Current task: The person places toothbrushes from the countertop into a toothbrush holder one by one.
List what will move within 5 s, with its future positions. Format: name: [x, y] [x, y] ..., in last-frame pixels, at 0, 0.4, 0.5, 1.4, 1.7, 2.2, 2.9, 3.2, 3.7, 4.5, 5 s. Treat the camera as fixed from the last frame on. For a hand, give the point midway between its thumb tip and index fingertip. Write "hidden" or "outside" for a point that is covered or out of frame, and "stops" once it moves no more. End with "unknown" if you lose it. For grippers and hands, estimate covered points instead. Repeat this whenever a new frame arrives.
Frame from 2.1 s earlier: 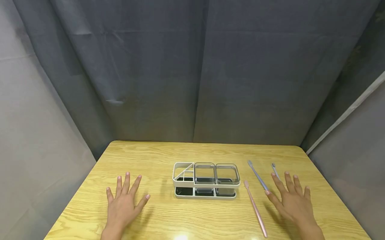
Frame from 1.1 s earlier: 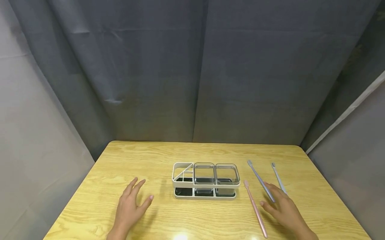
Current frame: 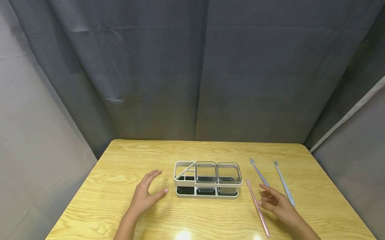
pink toothbrush: [257, 207] [257, 207] [257, 207] [257, 207] [257, 207] [258, 207] [257, 206] [254, 208] [253, 203] [252, 191] [245, 185]
left hand: [171, 179] [176, 176] [177, 176] [184, 171] stops
right hand: [263, 191] [262, 192] [262, 193] [263, 199] [262, 199] [257, 198] [257, 198] [256, 199] [255, 193] [254, 182] [246, 176]

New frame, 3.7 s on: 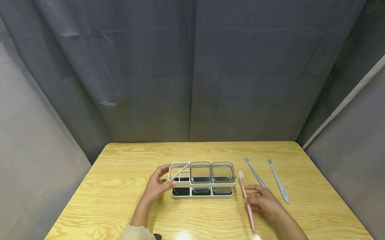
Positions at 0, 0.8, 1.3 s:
pink toothbrush: [247, 201] [246, 190] [239, 184]
right hand: [249, 192] [248, 180] [240, 175]

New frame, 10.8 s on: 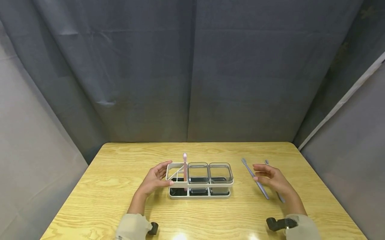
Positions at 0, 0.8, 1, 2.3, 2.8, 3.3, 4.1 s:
lavender-blue toothbrush: [255, 179] [254, 180] [254, 180] [253, 180] [250, 177] [247, 176] [245, 164]
right hand: [258, 170] [256, 172] [256, 172] [254, 178] [252, 172] [249, 171] [247, 160]

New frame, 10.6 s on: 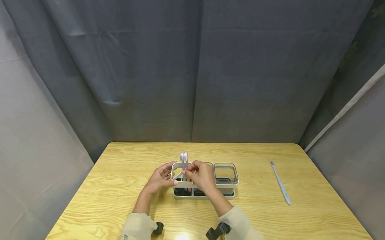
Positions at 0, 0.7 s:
right hand: [192, 170] [197, 176]

